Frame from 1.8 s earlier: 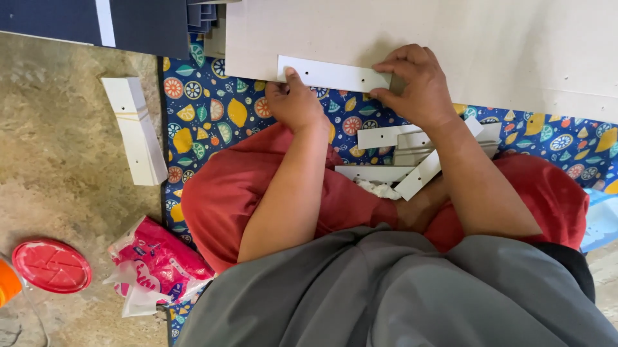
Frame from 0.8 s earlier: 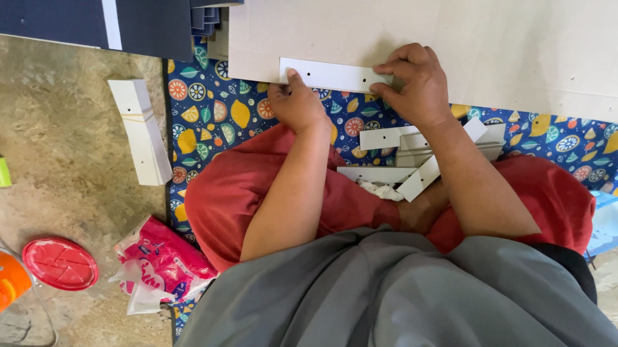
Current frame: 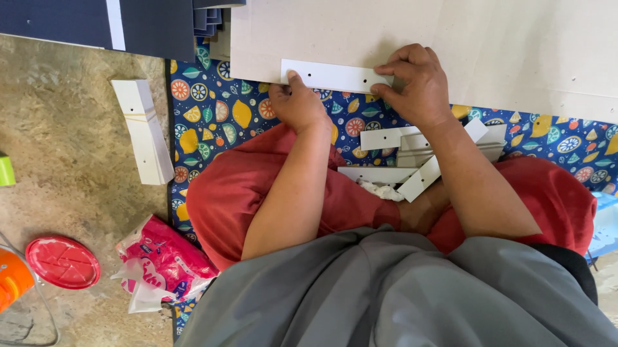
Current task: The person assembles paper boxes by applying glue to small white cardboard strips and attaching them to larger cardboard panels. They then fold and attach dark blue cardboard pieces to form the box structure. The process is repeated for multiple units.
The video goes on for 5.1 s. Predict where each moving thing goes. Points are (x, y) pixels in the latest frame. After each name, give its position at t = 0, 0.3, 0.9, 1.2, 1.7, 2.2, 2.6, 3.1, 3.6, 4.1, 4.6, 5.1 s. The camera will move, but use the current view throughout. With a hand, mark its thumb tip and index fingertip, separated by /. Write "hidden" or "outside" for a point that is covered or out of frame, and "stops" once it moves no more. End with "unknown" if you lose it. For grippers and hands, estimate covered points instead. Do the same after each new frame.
left hand: (288, 74)/(291, 71) (289, 73)/(294, 73) (290, 71)/(295, 75) (289, 72)/(294, 74) (288, 72)/(293, 76) (287, 71)/(293, 75) (287, 72)/(294, 75) (292, 70)/(297, 72) (294, 69)/(297, 70) (290, 71)/(290, 72) (295, 69)/(278, 63) (302, 69)/(284, 63)
right hand: (379, 88)/(380, 71) (379, 89)/(380, 71) (380, 89)/(382, 71) (381, 89)/(382, 72) (379, 89)/(380, 72) (379, 86)/(380, 70) (379, 88)/(379, 71) (380, 88)/(366, 72) (376, 91)/(364, 71) (370, 96)/(331, 68) (400, 79)/(395, 52) (388, 186)/(382, 182)

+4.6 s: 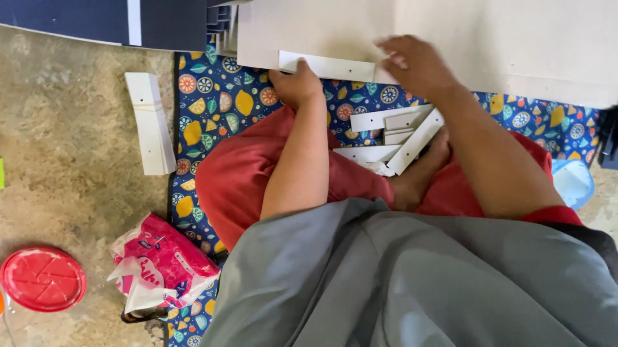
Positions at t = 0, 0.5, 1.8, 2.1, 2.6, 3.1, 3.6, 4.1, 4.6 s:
white cardboard strip with two holes: (326, 67) (335, 68) (324, 66) (329, 70) (330, 69) (332, 70) (331, 71) (383, 75) (383, 75)
white cardboard strip with two holes: (416, 141) (416, 141) (416, 141) (416, 141) (416, 141) (416, 141) (416, 141) (416, 141) (430, 135)
crumpled white tissue: (379, 169) (377, 170) (347, 68) (319, 62) (314, 58) (354, 69) (381, 150) (423, 161) (423, 161)
left hand: (299, 64)/(280, 63) (305, 64)/(286, 63) (304, 59)/(284, 67) (309, 62)/(288, 67) (295, 65)/(288, 64) (294, 65)/(287, 65) (291, 56)/(277, 60) (332, 70)/(300, 60) (414, 139)/(414, 133)
right hand: (388, 65)/(381, 44) (387, 166)/(380, 165) (351, 71)/(352, 76) (324, 68)/(320, 69) (323, 70)/(317, 67) (362, 72)/(355, 73) (385, 144)/(385, 143) (418, 140)/(416, 125) (441, 134)/(443, 133)

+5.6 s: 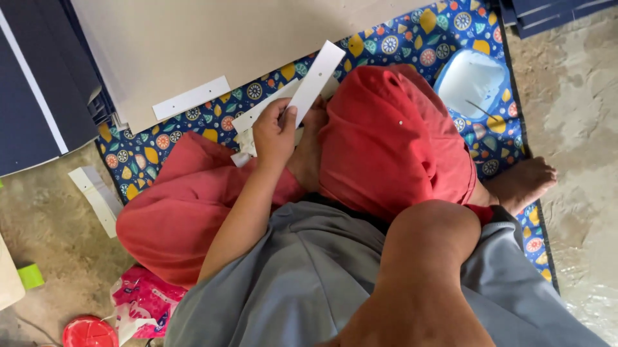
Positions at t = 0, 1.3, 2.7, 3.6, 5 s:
white cardboard strip with two holes: (312, 84) (357, 115) (388, 109) (395, 118) (391, 120)
thin glue applicator stick: (482, 111) (477, 106) (476, 91) (390, 158) (443, 133)
left hand: (294, 108)/(293, 101) (331, 143)/(342, 105) (358, 141)/(341, 101) (358, 151)/(331, 136) (353, 150)/(322, 143)
right hand: (327, 175)/(319, 170) (471, 120)/(488, 103) (518, 100)/(512, 109) (401, 177)/(412, 179) (451, 154)/(458, 159)

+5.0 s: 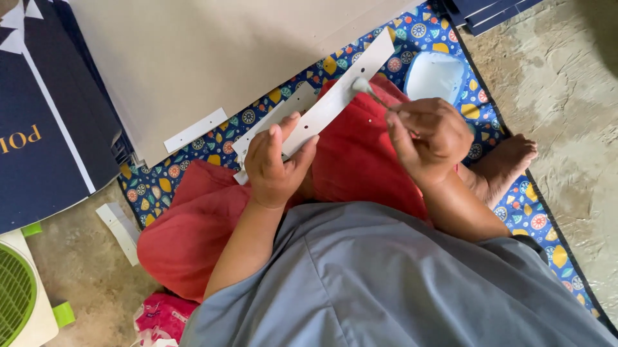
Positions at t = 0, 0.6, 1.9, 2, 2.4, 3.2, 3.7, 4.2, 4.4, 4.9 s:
white cardboard strip with two holes: (195, 130) (195, 130) (195, 130) (195, 130) (195, 130) (195, 130) (195, 130) (195, 130) (195, 130) (175, 122)
white cardboard strip with two holes: (336, 98) (335, 98) (305, 96) (292, 80) (285, 79) (320, 74) (357, 90) (404, 40) (400, 28) (412, 33)
thin glue applicator stick: (376, 97) (370, 108) (451, 97) hidden hidden hidden hidden hidden hidden hidden
large cardboard sheet, beige with dark blue reverse: (222, 50) (222, 50) (222, 50) (222, 50) (222, 50) (222, 50) (222, 50) (222, 50) outside outside
left hand: (316, 134)/(275, 123) (313, 134)/(268, 121) (297, 139)/(239, 113) (283, 138)/(247, 114) (276, 128)/(286, 111) (290, 110)/(295, 84) (330, 89)/(336, 78) (285, 98)/(282, 78) (285, 102)/(291, 90) (254, 86)/(254, 68)
right hand: (390, 115)/(398, 119) (388, 128)/(397, 130) (457, 100)/(462, 102) (451, 107)/(462, 104) (397, 95)/(401, 92) (341, 68)/(339, 34) (372, 74)/(372, 53) (400, 68)/(418, 33) (391, 63)/(415, 31) (397, 73)/(421, 49)

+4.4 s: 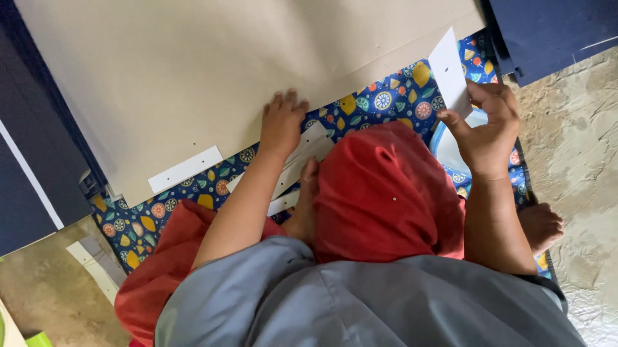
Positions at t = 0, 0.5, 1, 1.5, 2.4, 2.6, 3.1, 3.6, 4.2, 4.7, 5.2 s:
white cardboard strip with two holes: (185, 170) (167, 158) (157, 175) (145, 157) (176, 162) stops
white cardboard strip with two holes: (450, 75) (464, 87) (446, 53) (368, 40) (357, 79) (349, 82) (365, 80) (418, 60) (412, 66) (416, 60) (350, 72)
large cardboard sheet, beige with dark blue reverse: (232, 56) (228, 58) (239, 82) (221, 80) (230, 81) (234, 82) (234, 81) (234, 82) (244, 83) (234, 84) (239, 81)
left hand: (296, 119)/(304, 104) (262, 103)/(264, 84) (284, 131)/(284, 125) (312, 118)/(315, 106) (320, 95)/(324, 86) (321, 96)/(324, 89) (323, 96)/(326, 88) (337, 111)/(346, 90) (357, 101)/(367, 87) (325, 109)/(332, 98) (299, 111)/(299, 100)
right hand: (430, 114)/(467, 82) (437, 132)/(470, 106) (424, 98)/(453, 71) (355, 71)/(373, 41) (348, 112)/(340, 92) (343, 117)/(335, 94) (354, 113)/(351, 91) (401, 97)/(392, 78) (395, 101)/(389, 83) (392, 104)/(398, 76) (371, 76)/(365, 52)

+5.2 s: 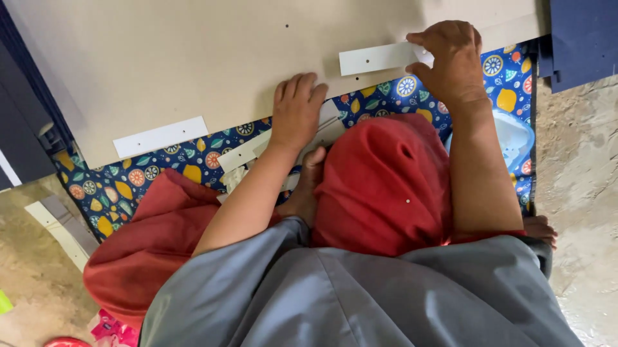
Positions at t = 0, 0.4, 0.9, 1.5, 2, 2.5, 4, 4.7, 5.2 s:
white cardboard strip with two holes: (386, 58) (372, 67) (370, 69) (379, 69) (379, 68) (379, 67) (378, 56) (380, 74) (347, 99)
large cardboard sheet, beige with dark blue reverse: (251, 46) (251, 46) (251, 46) (251, 46) (251, 46) (251, 46) (251, 46) (262, 25) (215, 10)
left hand: (321, 98)/(322, 85) (326, 90)/(341, 69) (332, 89)/(338, 76) (335, 94)/(340, 80) (336, 92)/(341, 78) (336, 91)/(341, 77) (333, 85)/(339, 71) (329, 100)/(339, 82) (339, 113)/(344, 77)
right hand: (410, 66)/(411, 37) (401, 73)/(394, 48) (395, 78)/(392, 45) (419, 73)/(420, 44) (420, 68)/(420, 42) (419, 66)/(416, 47) (441, 75)/(421, 37) (514, 30)/(509, 25) (405, 81)/(389, 73)

